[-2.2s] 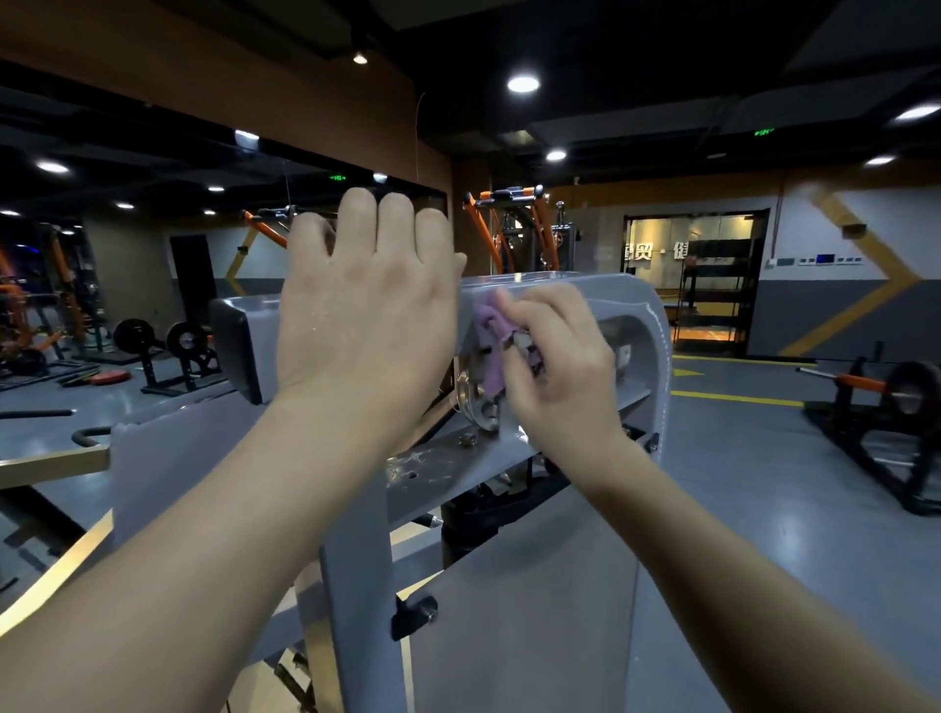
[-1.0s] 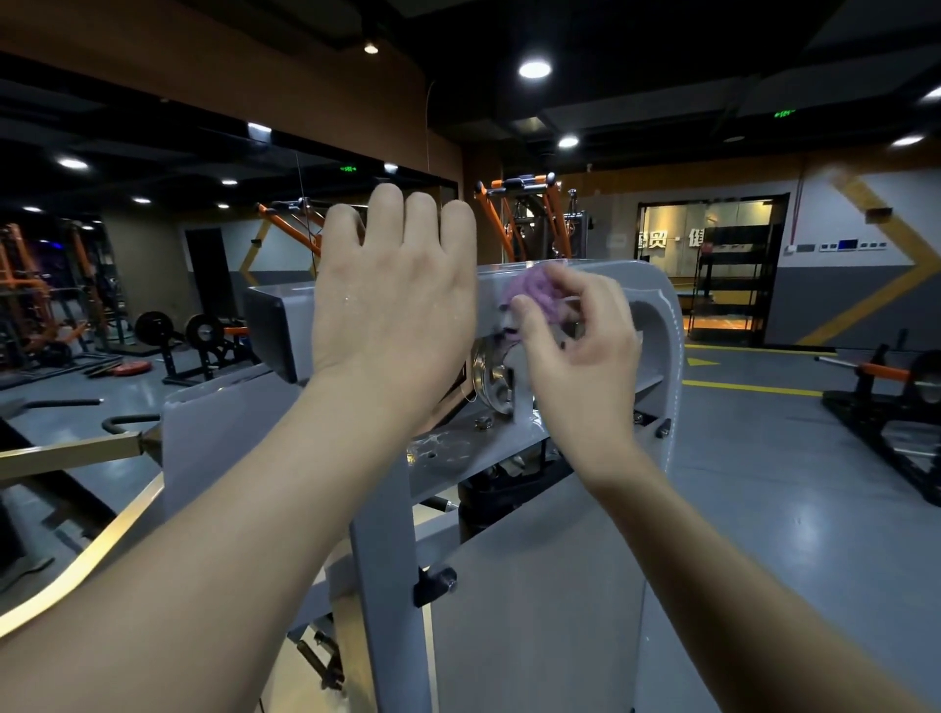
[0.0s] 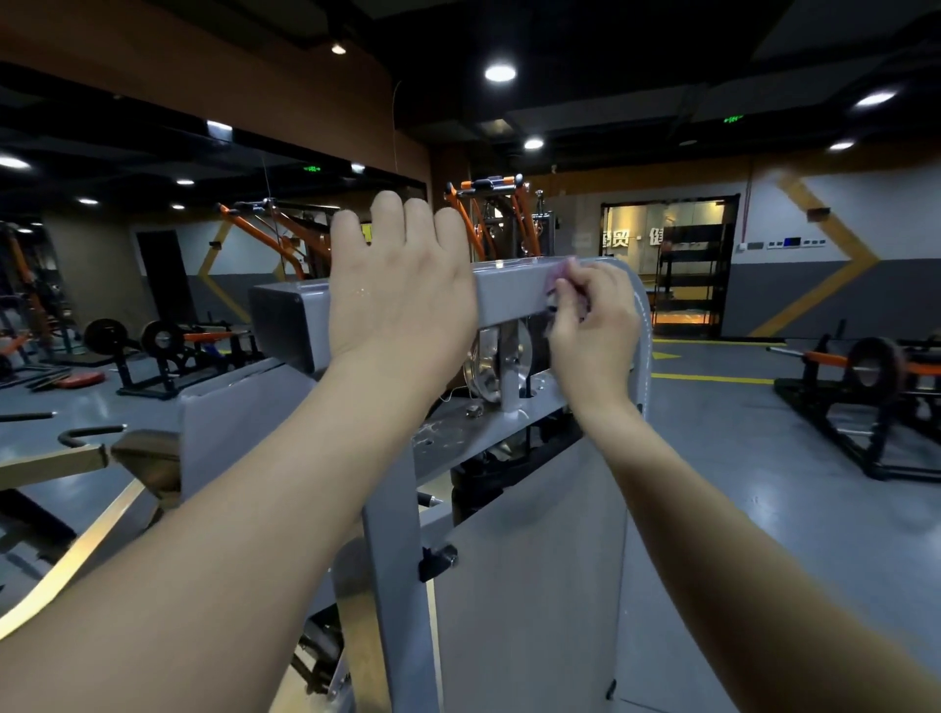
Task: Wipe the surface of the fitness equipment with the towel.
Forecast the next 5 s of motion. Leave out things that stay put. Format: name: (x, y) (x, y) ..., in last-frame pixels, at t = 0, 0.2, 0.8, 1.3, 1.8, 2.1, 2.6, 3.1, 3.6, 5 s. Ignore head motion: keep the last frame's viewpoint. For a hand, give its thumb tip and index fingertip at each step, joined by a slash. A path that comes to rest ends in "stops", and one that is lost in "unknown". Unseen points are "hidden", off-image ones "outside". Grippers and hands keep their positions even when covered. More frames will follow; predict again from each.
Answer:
small purple towel: (563, 285) (521, 295) (601, 285) (614, 276) (588, 283) (628, 279) (607, 286) (635, 295) (620, 295) (641, 305)
left hand: (439, 251)/(431, 246) (442, 249)/(430, 236) (538, 237)/(515, 226) (546, 230)/(512, 230) (545, 234)/(514, 233) (548, 234)/(516, 237) (542, 239)/(515, 240) (543, 239)/(516, 238) (541, 238)/(516, 242) (563, 243)/(510, 241)
right hand: (564, 283)/(553, 277) (527, 300)/(520, 284) (601, 285)/(591, 277) (613, 275)/(606, 266) (592, 279)/(588, 267) (633, 270)/(628, 264) (610, 287)/(604, 277) (635, 291)/(626, 287) (625, 295)/(615, 292) (645, 305)/(637, 303)

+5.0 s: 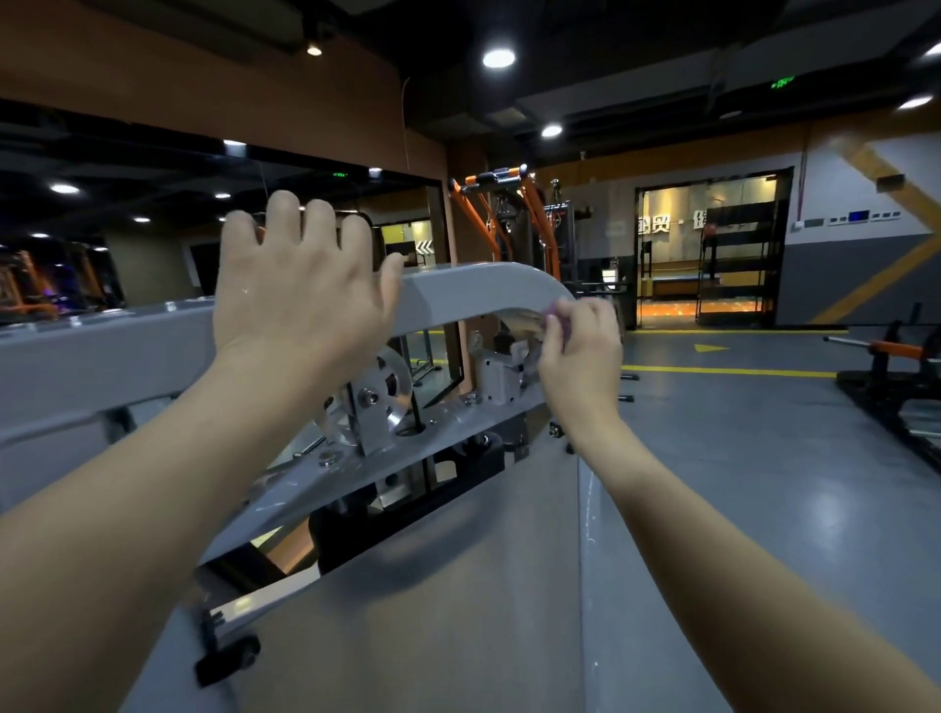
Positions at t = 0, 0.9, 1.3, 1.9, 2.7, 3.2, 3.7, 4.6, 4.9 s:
small purple towel: (554, 318) (540, 296) (568, 311) (589, 351) (592, 344) (604, 391) (583, 331) (587, 377) (574, 332)
left hand: (389, 252)/(326, 254) (372, 243)/(327, 259) (375, 254)/(337, 263) (541, 438)/(536, 419) (571, 470)/(545, 454) (578, 482)/(540, 454) stops
right hand: (558, 317)/(550, 315) (540, 295)/(536, 288) (570, 305)/(565, 303) (587, 353)/(581, 346) (598, 345)/(599, 346) (598, 394)/(608, 367) (587, 349)/(586, 336) (598, 377)/(590, 378) (592, 336)/(579, 329)

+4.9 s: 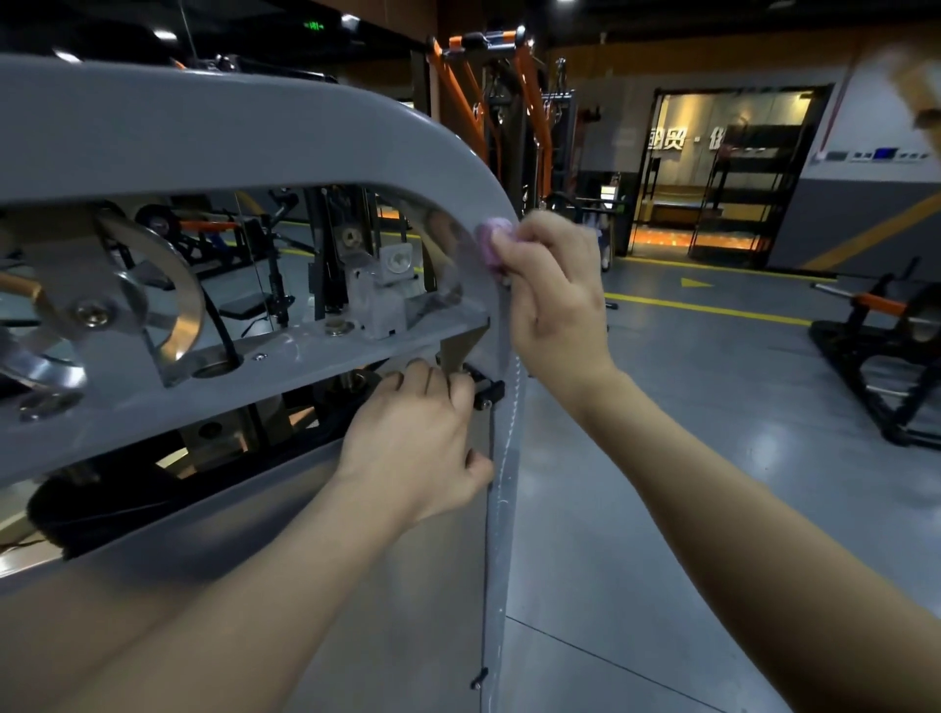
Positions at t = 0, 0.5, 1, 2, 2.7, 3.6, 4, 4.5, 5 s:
small purple towel: (496, 241) (506, 191) (518, 367) (516, 445) (521, 384) (525, 366) (513, 429) (509, 463) (506, 485)
left hand: (469, 457)/(434, 410) (469, 454)/(436, 411) (473, 450)/(438, 411) (459, 394)/(431, 398) stops
right hand: (521, 249)/(505, 238) (514, 198)/(518, 179) (529, 366)/(527, 364) (518, 444)/(518, 438) (519, 376)/(528, 376) (523, 354)/(529, 349) (508, 427)/(516, 419) (508, 463)/(512, 460) (505, 485)/(507, 484)

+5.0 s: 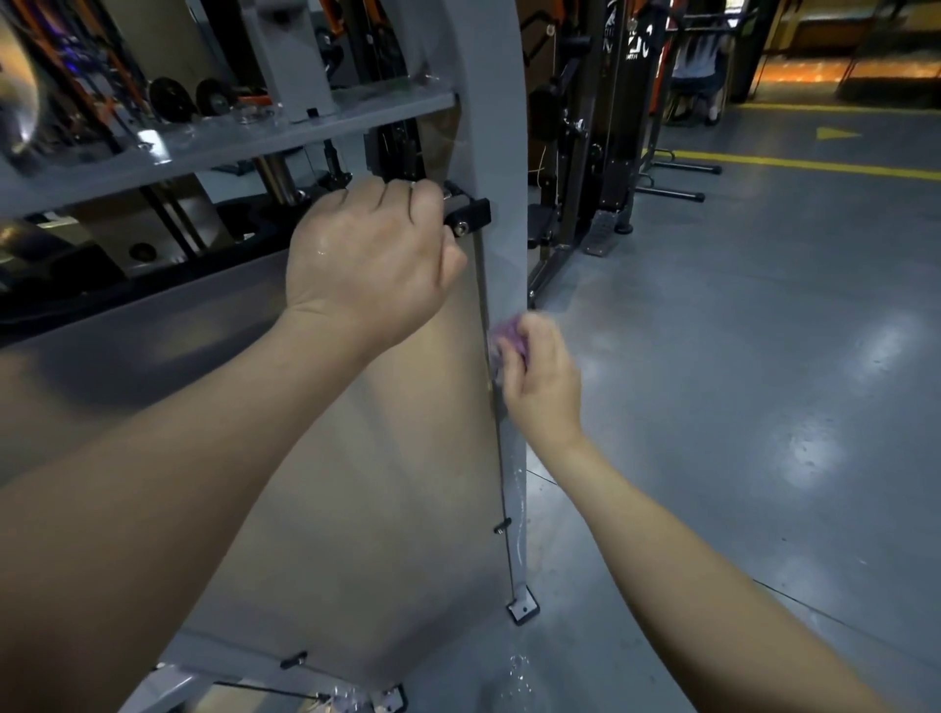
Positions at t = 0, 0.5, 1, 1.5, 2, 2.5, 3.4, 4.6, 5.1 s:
small purple towel: (510, 341) (515, 361) (516, 408) (522, 414) (519, 404) (515, 411) (517, 432) (524, 504) (551, 540)
left hand: (431, 218)/(399, 220) (429, 216)/(400, 217) (427, 214)/(399, 218) (430, 216)/(404, 219) (419, 231)/(406, 211) (432, 481)/(440, 416) (425, 513)/(429, 460) (489, 530)/(483, 504) (502, 525)/(511, 533)
right hand: (508, 341)/(512, 340) (512, 363)/(516, 367) (515, 411)/(512, 412) (521, 415)/(514, 416) (514, 406)/(511, 402) (522, 418)/(518, 408) (525, 444)/(521, 438) (535, 495)/(545, 497) (587, 533)/(577, 533)

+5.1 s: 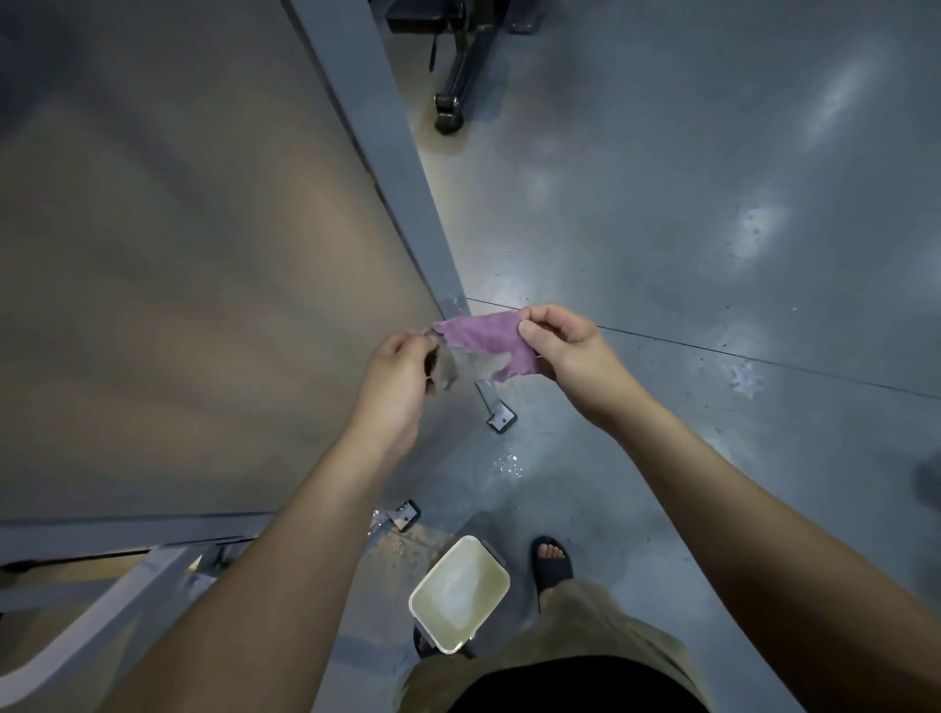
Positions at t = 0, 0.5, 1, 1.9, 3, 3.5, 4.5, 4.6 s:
small purple towel: (485, 344) (500, 366) (474, 360) (464, 314) (474, 341) (485, 371) (485, 385) (485, 388)
left hand: (431, 342)/(443, 347) (466, 354)/(436, 342) (453, 356)/(433, 329) (423, 369)/(426, 366) (457, 402)/(465, 364) (456, 401)/(462, 385) (462, 415)/(466, 405) (463, 421)/(465, 412)
right hand: (522, 327)/(510, 330) (504, 345)/(496, 347) (479, 355)/(477, 353) (468, 315)/(465, 312) (476, 344)/(474, 340) (485, 367)/(483, 366) (485, 385)/(483, 383) (485, 388)/(486, 387)

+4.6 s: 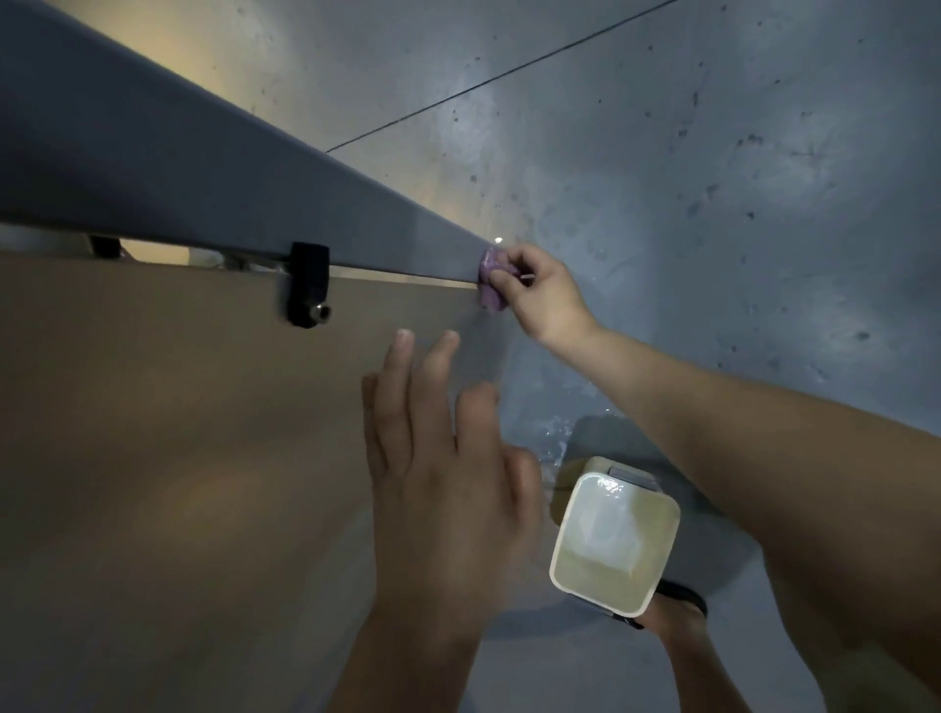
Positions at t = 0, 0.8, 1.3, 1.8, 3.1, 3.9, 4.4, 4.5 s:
small purple towel: (494, 276) (516, 271) (507, 265) (498, 260) (411, 244) (491, 264) (435, 242) (509, 297)
left hand: (483, 441)/(478, 403) (501, 392)/(488, 369) (495, 405)/(479, 384) (494, 405)/(481, 381) (412, 488)/(389, 420) (420, 470)/(415, 478) (435, 494)/(406, 485) (431, 492)/(405, 492)
right hand: (494, 276)/(495, 274) (513, 263)/(510, 273) (500, 249)/(502, 261) (492, 249)/(494, 256) (403, 229)/(418, 248) (484, 232)/(493, 257) (443, 236)/(441, 224) (517, 282)/(509, 299)

